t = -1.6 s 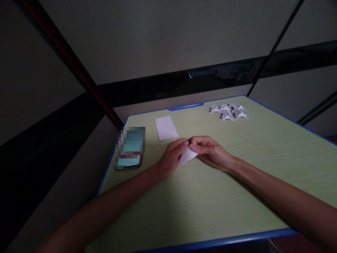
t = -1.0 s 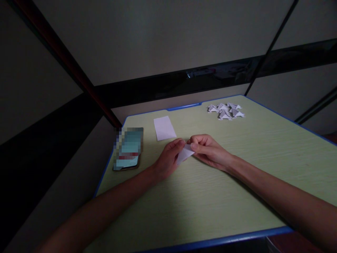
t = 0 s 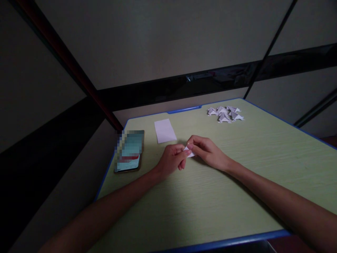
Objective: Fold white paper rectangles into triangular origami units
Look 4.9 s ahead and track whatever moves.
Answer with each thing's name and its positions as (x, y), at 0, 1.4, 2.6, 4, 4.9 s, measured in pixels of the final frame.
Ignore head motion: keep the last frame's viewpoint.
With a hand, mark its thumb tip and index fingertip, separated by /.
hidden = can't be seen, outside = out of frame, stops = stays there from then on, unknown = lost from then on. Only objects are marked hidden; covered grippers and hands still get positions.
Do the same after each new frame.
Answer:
white creased origami paper: (189, 153) (184, 151) (187, 150) (185, 139) (186, 141)
left hand: (191, 150)/(186, 160) (185, 144)/(184, 154) (183, 145)/(185, 148) (191, 153)/(184, 149) (193, 154)/(184, 148)
right hand: (187, 145)/(190, 150) (186, 147)/(192, 152) (187, 143)/(192, 150) (188, 144)/(197, 149) (193, 142)/(195, 153)

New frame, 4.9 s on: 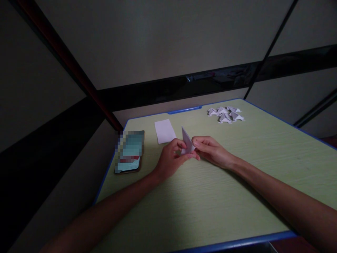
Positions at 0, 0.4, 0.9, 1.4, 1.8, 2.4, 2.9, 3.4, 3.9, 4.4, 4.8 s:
white creased origami paper: (187, 141) (189, 142) (189, 142) (185, 141) (181, 139) (188, 149) (187, 154) (187, 155) (187, 156) (188, 155) (192, 147)
left hand: (194, 155)/(185, 149) (194, 155)/(187, 148) (185, 146)/(183, 144) (179, 142)/(178, 146) (176, 142)/(171, 139) (182, 148)/(186, 141) (183, 150)/(185, 141) (187, 149)/(185, 141) (183, 150)/(185, 141) (189, 149)/(186, 152) (187, 153)/(187, 152)
right hand: (194, 143)/(197, 154) (193, 144)/(196, 150) (194, 146)/(197, 147) (190, 146)/(195, 144) (192, 145)/(193, 135) (197, 144)/(191, 134) (191, 154)/(187, 136) (191, 152)/(189, 141) (189, 155)/(188, 147) (187, 160)/(186, 146) (193, 142)/(194, 134)

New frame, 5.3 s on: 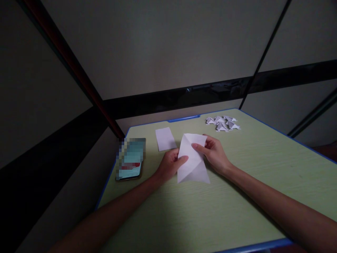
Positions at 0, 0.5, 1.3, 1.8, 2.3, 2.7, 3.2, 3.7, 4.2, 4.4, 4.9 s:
white creased origami paper: (192, 159) (188, 154) (190, 160) (189, 167) (190, 170) (190, 163) (188, 160) (189, 156) (188, 161) (190, 168) (194, 170)
left hand: (189, 159)/(190, 157) (183, 152)/(183, 144) (185, 153)/(186, 154) (188, 157)/(185, 156) (190, 160)/(187, 158) (182, 149)/(186, 155) (185, 156)/(185, 150) (181, 151)/(182, 155) (182, 152)/(183, 158) (185, 154)/(186, 161) (186, 157)/(186, 165)
right hand: (192, 146)/(195, 145) (192, 145)/(192, 147) (193, 148)/(194, 148) (189, 157)/(188, 152) (184, 158)/(186, 155) (186, 154)/(191, 153) (195, 153)/(186, 150) (200, 153)/(192, 154) (198, 146)/(190, 141) (190, 150)/(189, 150) (189, 152)/(191, 156)

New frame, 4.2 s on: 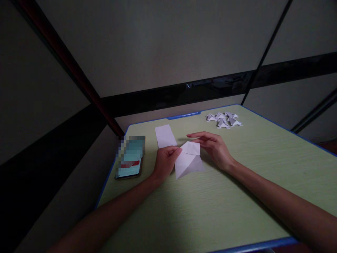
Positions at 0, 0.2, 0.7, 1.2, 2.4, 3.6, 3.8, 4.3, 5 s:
white creased origami paper: (189, 159) (191, 166) (194, 168) (189, 162) (192, 165) (191, 170) (190, 171) (186, 173) (180, 157)
left hand: (183, 150)/(184, 156) (185, 152)/(186, 159) (187, 155)/(186, 163) (183, 150)/(183, 158) (186, 152)/(185, 160) (187, 154)/(187, 161) (187, 154)/(186, 161) (189, 155)/(186, 162) (178, 146)/(177, 151)
right hand: (198, 143)/(191, 138) (190, 148)/(189, 148) (189, 149)/(192, 154) (195, 140)/(193, 144) (191, 152)/(190, 147) (194, 152)/(192, 151) (193, 154)/(191, 152) (191, 157)/(189, 153) (191, 147)/(189, 153)

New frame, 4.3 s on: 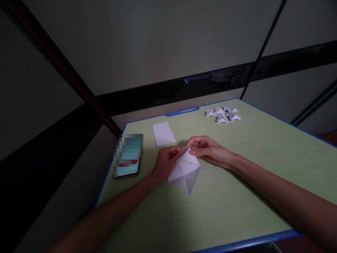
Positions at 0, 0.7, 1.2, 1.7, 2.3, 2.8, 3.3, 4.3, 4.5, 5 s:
white creased origami paper: (185, 170) (179, 154) (181, 153) (182, 156) (182, 159) (182, 158) (181, 157) (185, 165) stops
left hand: (187, 152)/(185, 159) (176, 143)/(176, 149) (176, 143)/(176, 149) (179, 144)/(178, 151) (182, 148)/(180, 152) (180, 145)/(180, 150) (181, 145)/(180, 150) (182, 154)/(183, 156) stops
right hand: (189, 154)/(188, 150) (189, 143)/(188, 149) (190, 150)/(189, 150) (191, 142)/(189, 144) (186, 148)/(189, 153) (184, 149)/(188, 154) (184, 147)/(188, 153) (186, 149)/(194, 155) (187, 149)/(194, 155) (188, 147)/(196, 156)

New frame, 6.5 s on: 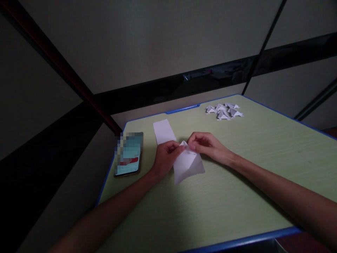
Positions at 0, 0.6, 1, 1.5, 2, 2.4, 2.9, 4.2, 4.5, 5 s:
white creased origami paper: (187, 163) (188, 167) (187, 167) (189, 159) (190, 160) (191, 160) (190, 162) (193, 156) stops
right hand: (188, 149)/(190, 148) (186, 154)/(189, 150) (186, 158)/(187, 150) (187, 147)/(189, 147) (189, 148)/(188, 152) (189, 146)/(188, 151) (186, 152)/(190, 152) (190, 142)/(193, 146) stops

